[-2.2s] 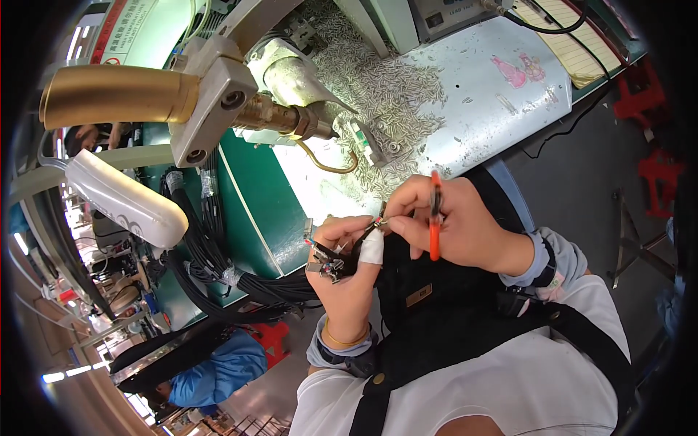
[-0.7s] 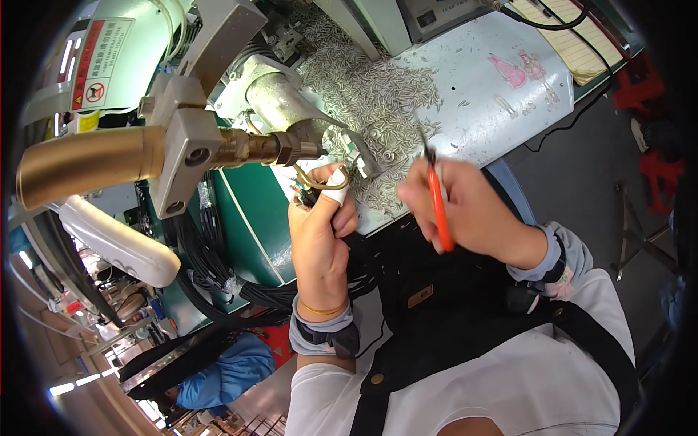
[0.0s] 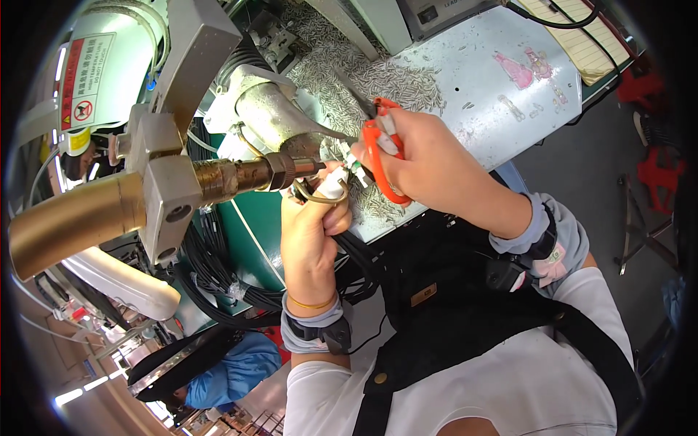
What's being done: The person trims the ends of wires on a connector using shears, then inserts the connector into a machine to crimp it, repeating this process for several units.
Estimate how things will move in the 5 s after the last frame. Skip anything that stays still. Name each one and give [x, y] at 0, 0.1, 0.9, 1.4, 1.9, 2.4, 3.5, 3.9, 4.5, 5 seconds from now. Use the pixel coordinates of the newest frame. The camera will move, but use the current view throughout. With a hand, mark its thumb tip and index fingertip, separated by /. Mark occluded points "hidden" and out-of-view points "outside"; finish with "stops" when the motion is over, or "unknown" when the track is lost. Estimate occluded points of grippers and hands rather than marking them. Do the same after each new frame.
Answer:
orange-handled shears: [378, 136] [401, 160] [404, 249] [422, 175] [369, 137] [368, 142] [422, 206] [436, 258] [422, 217] [439, 210]
bundle of black cables with metal connectors: [305, 190] [298, 204] [316, 294] [303, 194] [307, 192] [302, 195] [375, 263] [331, 274] [340, 269] [326, 270]
left hand: [335, 181]/[335, 169] [336, 195]/[331, 182] [354, 262]/[340, 257] [337, 178]/[338, 170] [327, 174]/[334, 164] [328, 177]/[335, 170] [409, 258]/[418, 230] [330, 267]/[343, 243] [372, 257]/[369, 241] [353, 261]/[348, 245]
right hand: [366, 155]/[380, 152] [377, 184]/[399, 177] [389, 267]/[427, 250] [392, 187]/[412, 197] [366, 155]/[379, 153] [364, 158]/[375, 158] [405, 235]/[403, 225] [442, 262]/[431, 252] [390, 232]/[394, 231] [419, 208]/[422, 197]

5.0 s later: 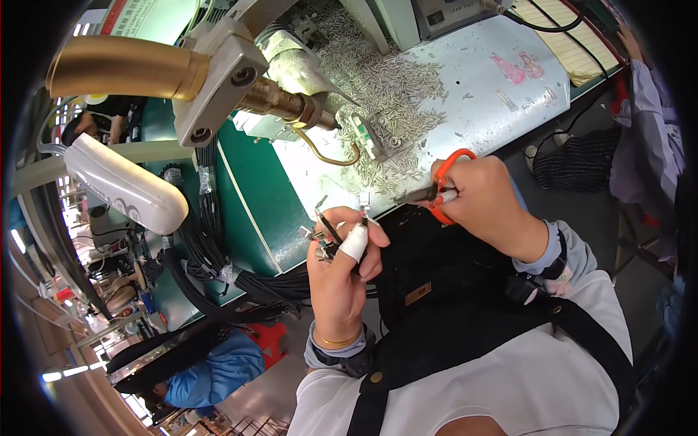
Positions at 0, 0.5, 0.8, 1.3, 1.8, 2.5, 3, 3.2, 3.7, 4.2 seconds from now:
orange-handled shears: [441, 192] [445, 246] [441, 240] [434, 215] [438, 227] [423, 228] [418, 231] [433, 184] [377, 116] [380, 118]
bundle of black cables with metal connectors: [329, 242] [335, 255] [340, 251] [361, 257] [352, 269] [327, 261] [326, 236] [316, 182] [312, 166] [310, 171]
left hand: [356, 234]/[353, 218] [368, 239]/[363, 225] [377, 236]/[369, 223] [395, 235]/[382, 220] [389, 237]/[372, 218] [361, 233]/[352, 228] [365, 220]/[356, 212] [351, 171]/[346, 163] [339, 155]/[342, 148] [341, 155]/[341, 147]
right hand: [421, 189]/[424, 179] [410, 228]/[396, 216] [404, 222]/[403, 212] [404, 217]/[409, 208] [407, 218]/[414, 212] [406, 247]/[440, 230] [406, 241]/[423, 239] [406, 196]/[419, 206] [375, 131]/[382, 137] [373, 128]/[383, 133]

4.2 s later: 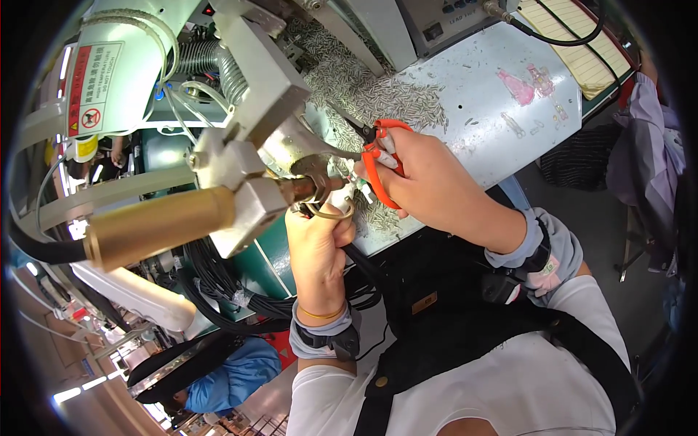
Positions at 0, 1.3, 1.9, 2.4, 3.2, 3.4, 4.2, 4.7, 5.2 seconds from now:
orange-handled shears: [376, 150] [441, 266] [435, 245] [420, 256] [414, 246] [416, 241] [376, 150] [377, 155] [397, 264]
bundle of black cables with metal connectors: [309, 209] [341, 281] [360, 290] [335, 289] [329, 260] [325, 253] [307, 206] [304, 210] [358, 264]
left hand: [338, 191]/[339, 179] [382, 257]/[373, 244] [391, 260]/[380, 251] [376, 262]/[365, 254] [370, 233]/[361, 226] [362, 228]/[356, 221] [334, 189]/[341, 182] [333, 194]/[337, 183] [389, 255]/[391, 238]
right hand: [369, 163]/[380, 165] [405, 253]/[402, 243] [403, 245]/[402, 230] [413, 270]/[435, 253] [404, 257]/[437, 253] [403, 256]/[428, 254] [378, 168]/[390, 171] [370, 169]/[387, 167] [405, 238]/[403, 231]

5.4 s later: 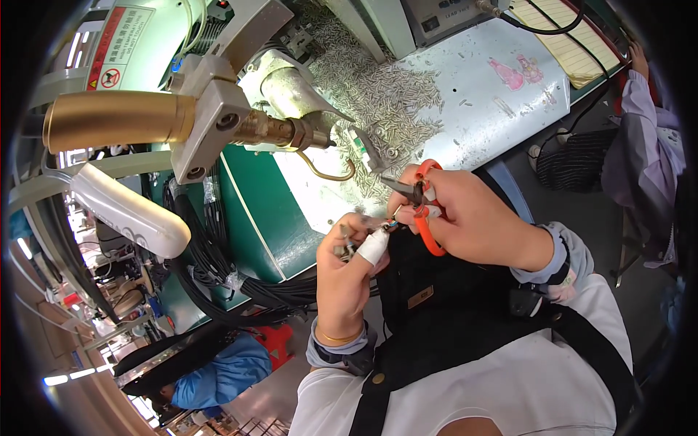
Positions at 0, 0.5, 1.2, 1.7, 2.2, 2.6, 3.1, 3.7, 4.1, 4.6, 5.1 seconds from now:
orange-handled shears: [421, 201] [429, 247] [424, 232] [422, 228] [414, 233] [384, 128] [376, 132] [434, 160] [405, 188] [436, 222] [426, 211]
bundle of black cables with metal connectors: [349, 246] [348, 250] [365, 264] [336, 258] [330, 228] [312, 175] [310, 181] [328, 213] [362, 237] [346, 254] [349, 256]
left hand: [385, 238]/[386, 227] [384, 235]/[377, 226] [384, 237]/[375, 221] [372, 234]/[359, 224] [363, 214]/[359, 207] [340, 161]/[343, 156] [341, 171]/[342, 163] [349, 198]/[361, 188] [400, 232]/[415, 220] [382, 237]/[374, 217] [386, 235]/[375, 223]
right hand: [416, 217]/[402, 203] [410, 225]/[396, 217] [400, 214]/[401, 208] [408, 245]/[426, 224] [399, 245]/[420, 238] [379, 140]/[389, 147] [377, 148]/[387, 148] [415, 169]/[411, 160] [416, 204]/[397, 176] [413, 225]/[407, 213] [406, 213]/[413, 214]

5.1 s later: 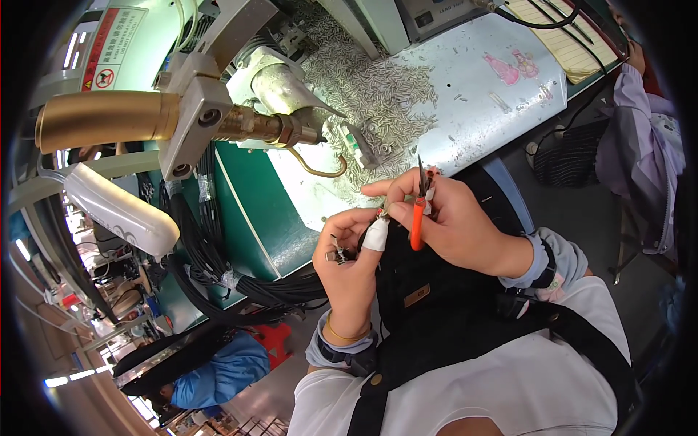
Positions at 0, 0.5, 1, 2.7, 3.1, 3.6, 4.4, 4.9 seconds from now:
orange-handled shears: [420, 207] [409, 231] [415, 192] [415, 184] [439, 234] [419, 214] [393, 231] [385, 209]
bundle of black cables with metal connectors: [342, 253] [333, 265] [309, 190] [349, 233] [343, 256] [362, 254] [320, 258] [313, 209]
left hand: [379, 232]/[368, 220] [365, 234]/[351, 226] [341, 174]/[337, 164] [374, 229]/[375, 207] [373, 227]/[368, 213] [375, 228]/[365, 217] [356, 228]/[343, 220] [350, 187]/[343, 176]
right hand: [400, 209]/[406, 210] [398, 252]/[424, 230] [393, 204]/[408, 213] [392, 210]/[385, 190] [399, 217]/[386, 205] [387, 211]/[391, 210] [381, 246]/[405, 237] [367, 217]/[401, 231]

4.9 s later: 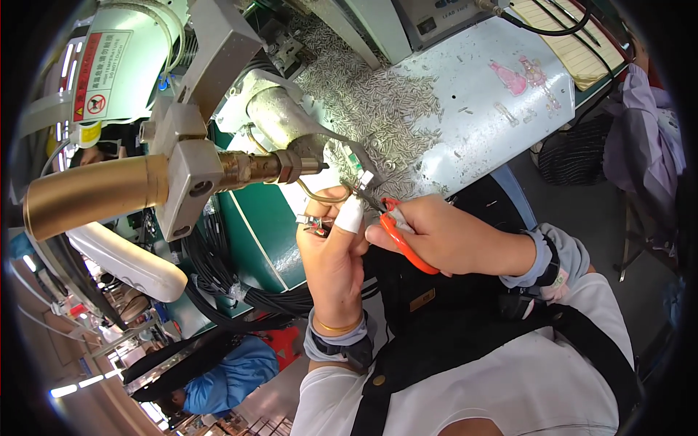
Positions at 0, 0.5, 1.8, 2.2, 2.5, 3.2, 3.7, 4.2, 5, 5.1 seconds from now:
orange-handled shears: [392, 223] [402, 240] [367, 149] [388, 171] [412, 199] [421, 201] [370, 134] [372, 139] [406, 247] [395, 242]
bundle of black cables with metal connectors: [317, 226] [325, 266] [307, 200] [307, 219] [326, 249] [321, 240] [308, 187] [309, 194] [365, 253] [384, 271]
left hand: [356, 202]/[348, 191] [361, 238]/[350, 229] [333, 188]/[335, 173] [341, 206]/[338, 194] [354, 242]/[350, 231] [360, 222]/[355, 210] [333, 175]/[336, 167] [336, 176]/[337, 175] [396, 245]/[400, 225] [405, 250]/[405, 227]
right hand: [374, 233]/[408, 245] [393, 257]/[428, 243] [362, 160]/[383, 161] [371, 183]/[384, 184] [378, 211]/[384, 226] [401, 207]/[404, 205] [365, 148]/[379, 150] [365, 152]/[384, 153] [394, 233]/[396, 216] [393, 249]/[388, 230]

